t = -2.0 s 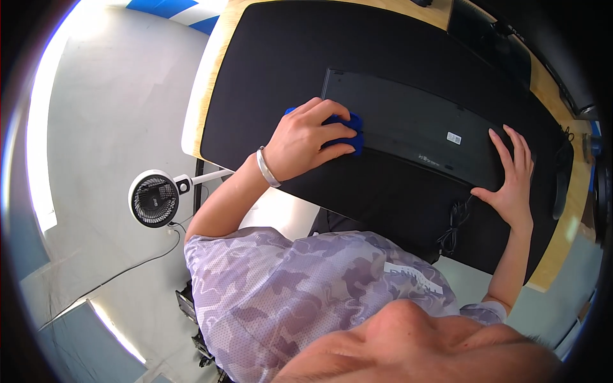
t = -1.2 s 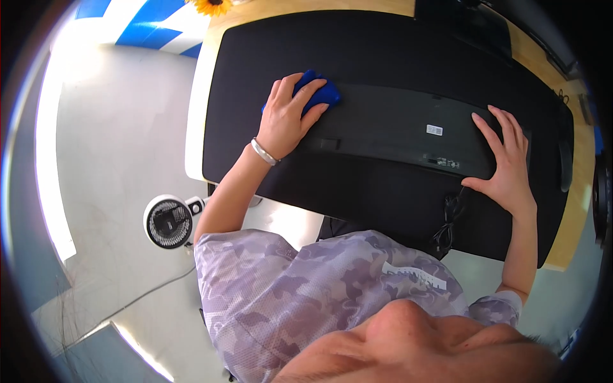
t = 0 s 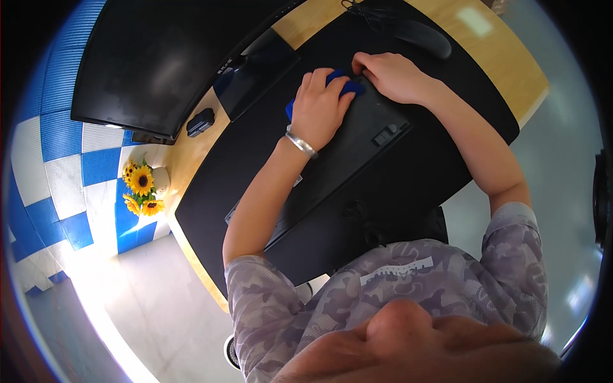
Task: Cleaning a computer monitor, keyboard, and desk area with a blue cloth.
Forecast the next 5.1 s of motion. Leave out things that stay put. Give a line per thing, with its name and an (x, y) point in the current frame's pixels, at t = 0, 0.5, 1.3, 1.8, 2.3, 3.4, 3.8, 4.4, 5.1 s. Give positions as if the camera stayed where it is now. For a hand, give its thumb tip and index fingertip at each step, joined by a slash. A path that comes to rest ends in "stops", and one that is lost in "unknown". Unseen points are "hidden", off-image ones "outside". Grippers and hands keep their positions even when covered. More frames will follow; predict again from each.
blue cleaning cloth: (331, 90) (267, 164) (239, 210) (231, 226) (260, 262) (266, 262) (266, 262) (233, 262) (241, 230)
black wired keyboard: (318, 160) (318, 160) (318, 160) (318, 160) (318, 160) (318, 158) (319, 160) (318, 174) (319, 158)
left hand: (350, 95)/(347, 78) (277, 173)/(270, 152) (254, 216)/(240, 198) (238, 228)/(226, 221) (271, 264)/(255, 258) (255, 257)/(249, 249) (250, 254)/(251, 249) (203, 254)/(209, 243) (225, 215)/(227, 211)
right hand: (367, 72)/(362, 69) (370, 73)/(367, 71) (353, 110)/(339, 90) (354, 110)/(339, 94) (355, 100)/(339, 86) (410, 143)/(395, 102) (417, 140)/(408, 103) (406, 84)/(402, 67) (361, 79)/(367, 63)

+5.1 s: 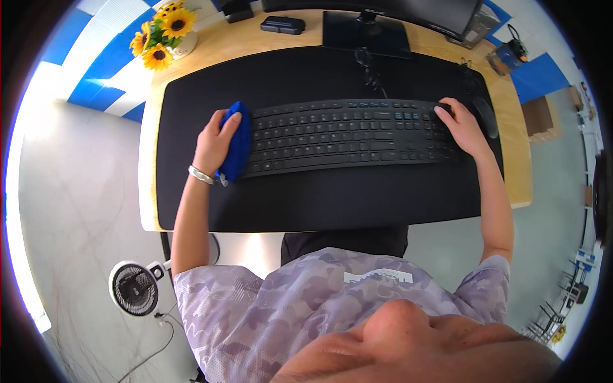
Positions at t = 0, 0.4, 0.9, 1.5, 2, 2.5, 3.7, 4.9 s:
blue cleaning cloth: (237, 143) (231, 155) (339, 121) (306, 126) (244, 143) (249, 123) (424, 103) (404, 110)
left hand: (238, 115)/(234, 115) (230, 142)/(224, 129) (353, 135)/(359, 126) (302, 139)/(308, 131) (248, 151)/(246, 140) (253, 123)/(253, 110) (435, 111)/(438, 103) (410, 120)/(414, 110)
right hand: (438, 108)/(443, 102) (439, 100)/(442, 104) (438, 99)/(440, 107) (443, 97)/(440, 106) (447, 97)/(443, 104) (449, 99)/(443, 107) (446, 93)/(435, 104) (437, 103)/(434, 106)

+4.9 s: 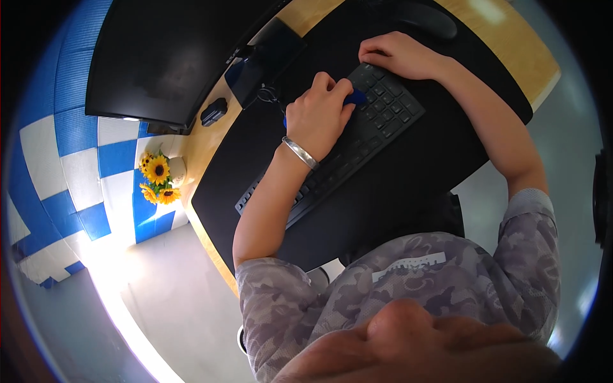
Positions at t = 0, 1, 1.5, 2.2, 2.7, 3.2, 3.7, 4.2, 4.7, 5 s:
blue cleaning cloth: (335, 103) (240, 203) (252, 219) (256, 206) (286, 148) (327, 101) (350, 103) (296, 169) (251, 232) (259, 238)
left hand: (349, 106)/(345, 93) (247, 211)/(243, 205) (260, 219)/(254, 212) (276, 198)/(270, 191) (330, 144)/(324, 134) (380, 91)/(376, 82) (379, 115)/(376, 103) (314, 179)/(310, 169) (256, 233)/(250, 227) (267, 238)/(259, 230)
right hand: (365, 59)/(368, 61) (377, 50)/(383, 54) (381, 47)/(387, 52) (374, 52)/(381, 55) (369, 56)/(376, 59) (362, 60)/(370, 61) (362, 59)/(368, 61) (368, 57)/(373, 59) (382, 45)/(385, 50) (387, 42)/(390, 44)

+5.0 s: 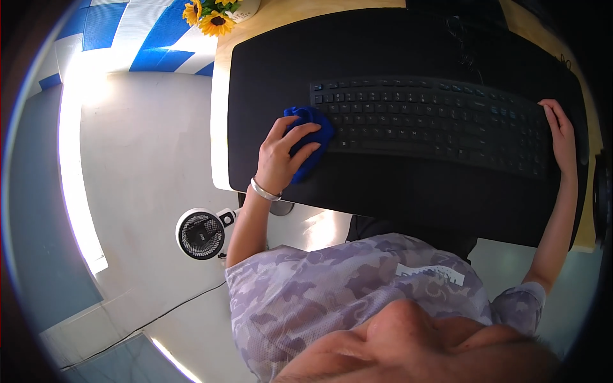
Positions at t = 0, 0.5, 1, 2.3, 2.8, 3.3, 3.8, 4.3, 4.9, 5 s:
blue cleaning cloth: (308, 136) (335, 128) (402, 119) (512, 137) (486, 126) (413, 123) (294, 136) (303, 144) (324, 140) (326, 141)
left hand: (316, 143)/(315, 127) (352, 137)/(356, 126) (431, 142)/(437, 129) (519, 163)/(526, 154) (495, 165)/(501, 157) (418, 159)/(423, 150) (306, 152)/(305, 139) (313, 153)/(311, 139) (344, 149)/(344, 136) (347, 149)/(347, 137)
right hand: (545, 105)/(542, 106) (545, 106)/(541, 108) (538, 104)/(535, 105) (531, 98)/(528, 101) (532, 99)/(529, 102) (539, 103)/(534, 103) (546, 106)/(540, 106) stops

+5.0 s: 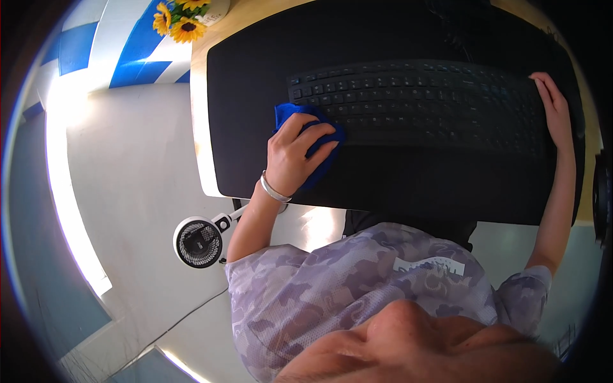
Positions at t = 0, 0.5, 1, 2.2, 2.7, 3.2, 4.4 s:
blue cleaning cloth: (309, 137) (376, 118) (446, 114) (509, 127) (514, 104) (500, 80) (508, 89)
left hand: (331, 143)/(330, 130) (409, 139)/(411, 127) (472, 138)/(477, 129) (512, 145)/(524, 146) (515, 111)/(523, 111) (503, 82)/(511, 80) (503, 99)/(512, 101)
right hand: (537, 81)/(532, 78) (529, 78)/(524, 78) (526, 76)/(521, 77) (519, 71)/(514, 76) (519, 71)/(517, 75) (518, 71)/(515, 71) (518, 72)/(518, 77)

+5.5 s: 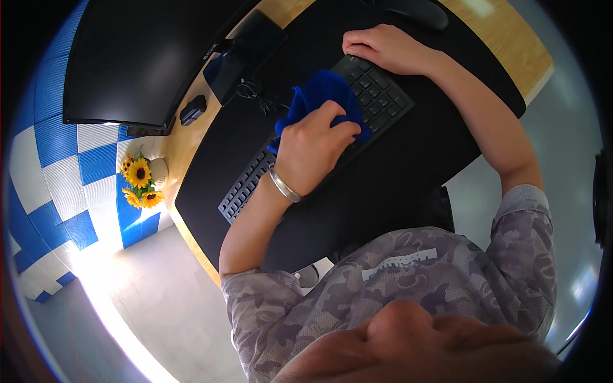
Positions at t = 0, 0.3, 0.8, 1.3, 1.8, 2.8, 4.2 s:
blue cleaning cloth: (323, 107) (326, 109) (310, 103) (291, 105) (293, 110) (296, 140) (294, 159)
left hand: (349, 139)/(354, 130) (356, 145)/(363, 141) (330, 131)/(334, 122) (295, 111)/(295, 102) (297, 107)/(297, 99) (310, 169)/(314, 161) (315, 148)/(308, 143)

